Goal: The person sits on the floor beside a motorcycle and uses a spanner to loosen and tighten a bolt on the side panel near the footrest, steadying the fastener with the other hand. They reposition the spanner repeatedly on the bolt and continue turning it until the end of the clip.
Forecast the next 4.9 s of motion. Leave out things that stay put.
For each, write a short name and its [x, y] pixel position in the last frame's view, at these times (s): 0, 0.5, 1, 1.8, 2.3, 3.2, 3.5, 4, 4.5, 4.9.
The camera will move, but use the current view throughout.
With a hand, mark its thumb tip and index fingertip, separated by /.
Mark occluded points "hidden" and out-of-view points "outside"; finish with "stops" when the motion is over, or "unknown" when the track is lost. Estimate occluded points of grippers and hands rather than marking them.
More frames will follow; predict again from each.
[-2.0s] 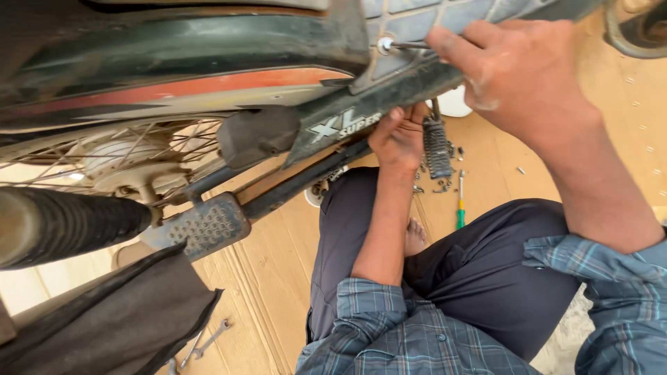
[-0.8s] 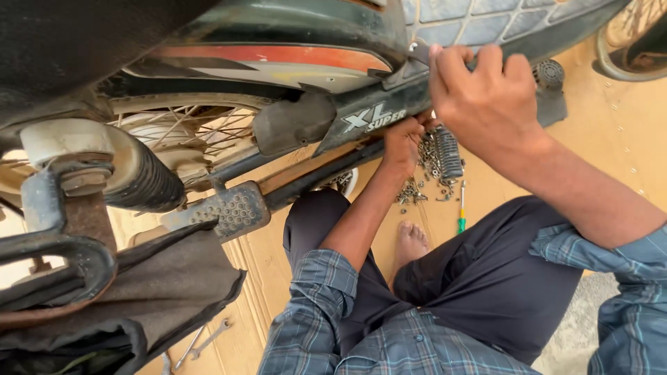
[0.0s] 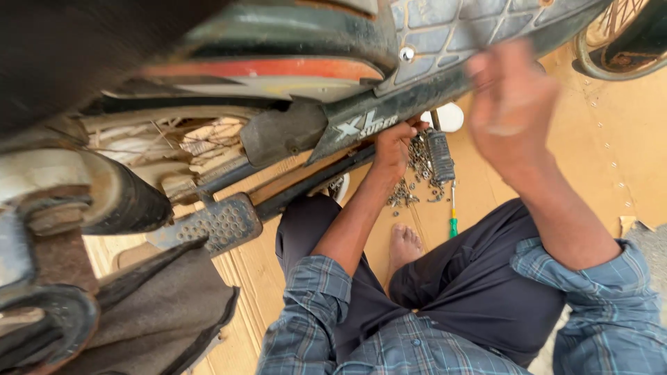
flat dark metal spanner: [479, 40] [437, 71] [443, 59] [472, 40] [493, 26] [446, 72] [444, 65] [444, 65] [443, 64] [429, 74]
right hand: [459, 71]/[470, 71] [448, 81]/[460, 91] [440, 71]/[447, 80] [496, 40]/[483, 47] [472, 49]/[478, 76] [450, 69]/[459, 93] [451, 61]/[459, 89] [445, 60]/[454, 90] [444, 72]/[451, 91] [424, 87]/[426, 111]

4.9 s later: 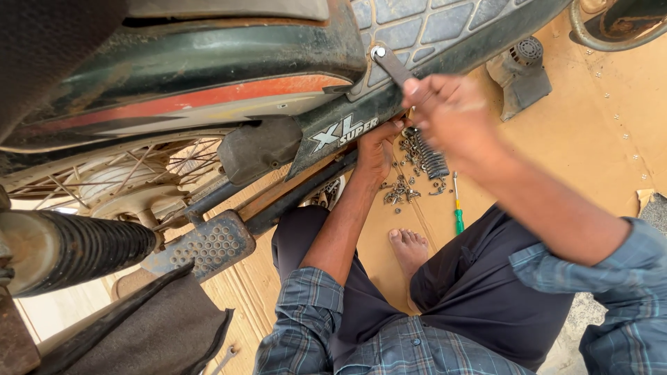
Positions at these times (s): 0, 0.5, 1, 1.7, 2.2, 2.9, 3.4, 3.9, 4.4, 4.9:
flat dark metal spanner: [402, 77] [399, 84] [414, 73] [412, 61] [405, 68] [416, 64] [423, 53] [423, 54] [402, 70] [394, 79]
left hand: [396, 123]/[395, 107] [395, 124]/[398, 118] [398, 124]/[397, 103] [399, 121]/[396, 102] [400, 120]/[397, 101] [400, 122]/[399, 99] [405, 121]/[407, 102] [405, 122]/[407, 104] [403, 119]/[402, 100] [393, 118]/[406, 124]
right hand: [398, 92]/[404, 116] [407, 97]/[398, 112] [419, 77]/[425, 99] [416, 67]/[432, 93] [405, 72]/[420, 116] [413, 68]/[435, 108] [423, 62]/[446, 91] [422, 58]/[457, 93] [412, 72]/[424, 121] [411, 93]/[391, 120]

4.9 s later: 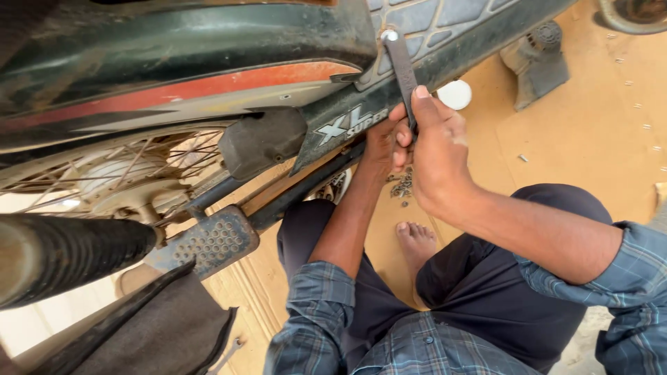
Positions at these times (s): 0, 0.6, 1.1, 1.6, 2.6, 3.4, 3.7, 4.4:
flat dark metal spanner: [404, 75] [372, 80] [380, 72] [368, 89] [465, 43] [452, 38] [452, 31] [442, 32]
left hand: [399, 116]/[412, 122] [369, 126]/[403, 117] [400, 114]/[413, 102] [381, 121]/[400, 118] [414, 113]/[416, 100] [414, 114]/[414, 99] stops
right hand: [421, 91]/[400, 119] [333, 117]/[351, 132] [326, 117]/[348, 127] [344, 126]/[352, 130] [510, 23]/[497, 40] [493, 19]/[483, 29] [488, 11]/[523, 7] [469, 3]/[492, 14]

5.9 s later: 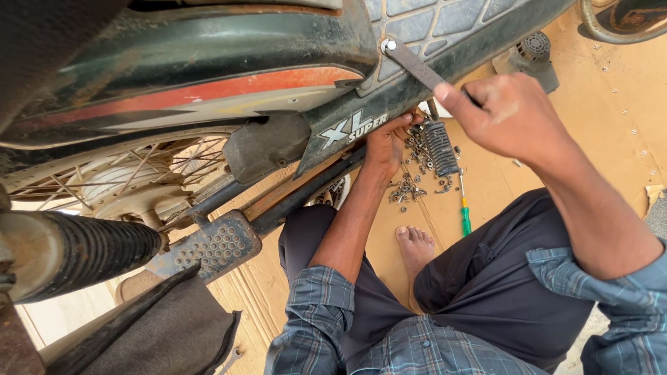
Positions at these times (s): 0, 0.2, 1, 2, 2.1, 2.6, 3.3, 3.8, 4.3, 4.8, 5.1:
flat dark metal spanner: [427, 76] [424, 75] [386, 85] [352, 118] [357, 127] [428, 86] [455, 40] [451, 31] [450, 46] stops
left hand: [408, 116]/[407, 102] [407, 116]/[407, 101] [397, 127]/[409, 114] [382, 143]/[401, 109] [393, 139]/[401, 113] [408, 115]/[408, 105] stops
right hand: [438, 92]/[487, 124] [442, 82]/[468, 132] [368, 140]/[369, 147] [330, 170]/[329, 200] [342, 177]/[339, 200] [459, 98]/[447, 102] [499, 21]/[491, 22] [485, 4]/[483, 9] [479, 25]/[483, 34] [474, 48]/[474, 44] [473, 55]/[480, 42]

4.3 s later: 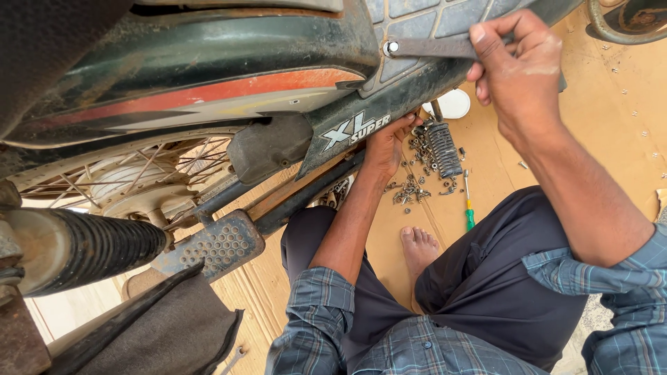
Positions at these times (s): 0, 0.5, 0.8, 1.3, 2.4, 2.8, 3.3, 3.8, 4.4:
flat dark metal spanner: [445, 48] [443, 50] [442, 52] [421, 81] [381, 94] [373, 94] [359, 89] [379, 111] [387, 101]
silver hex bolt: [393, 47] [394, 45] [393, 47] [391, 52] [376, 42] [384, 46] stops
left hand: [410, 116]/[410, 104] [411, 115]/[411, 104] [412, 114]/[411, 103] [412, 118]/[412, 105] [383, 141]/[400, 102] [377, 209]/[370, 133] [365, 131]/[404, 119] [362, 173]/[384, 152] [374, 142]/[384, 144]
right hand: [473, 28]/[477, 37] [468, 50]/[469, 46] [467, 57]/[474, 45] [438, 94]/[450, 116] [371, 170]/[380, 153] [340, 160]/[362, 146] [308, 141]/[345, 133] [370, 135]/[366, 148] [378, 125]/[371, 146]

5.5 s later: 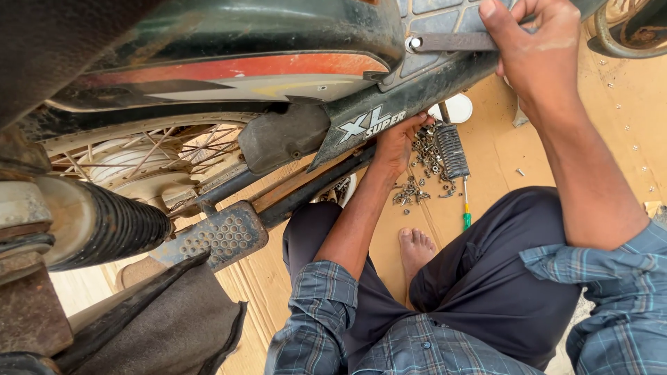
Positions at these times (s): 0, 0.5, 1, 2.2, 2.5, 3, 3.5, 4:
flat dark metal spanner: [467, 42] [461, 43] [461, 45] [441, 74] [433, 79] [400, 95] [382, 92] [378, 112]
silver hex bolt: [415, 43] [412, 46] [413, 45] [411, 46] [415, 46] [414, 45] [410, 47] [403, 51]
left hand: [422, 116]/[422, 105] [421, 115]/[421, 104] [421, 116]/[421, 104] [423, 116]/[420, 105] [425, 117]/[421, 103] [396, 118]/[418, 114] [367, 124]/[385, 104] [361, 198]/[410, 124]
right hand: [486, 13]/[499, 40] [485, 11]/[520, 22] [500, 18]/[510, 42] [457, 66]/[455, 109] [443, 95]/[441, 129] [376, 159]/[394, 137] [330, 146]/[368, 130] [356, 134]/[359, 150]

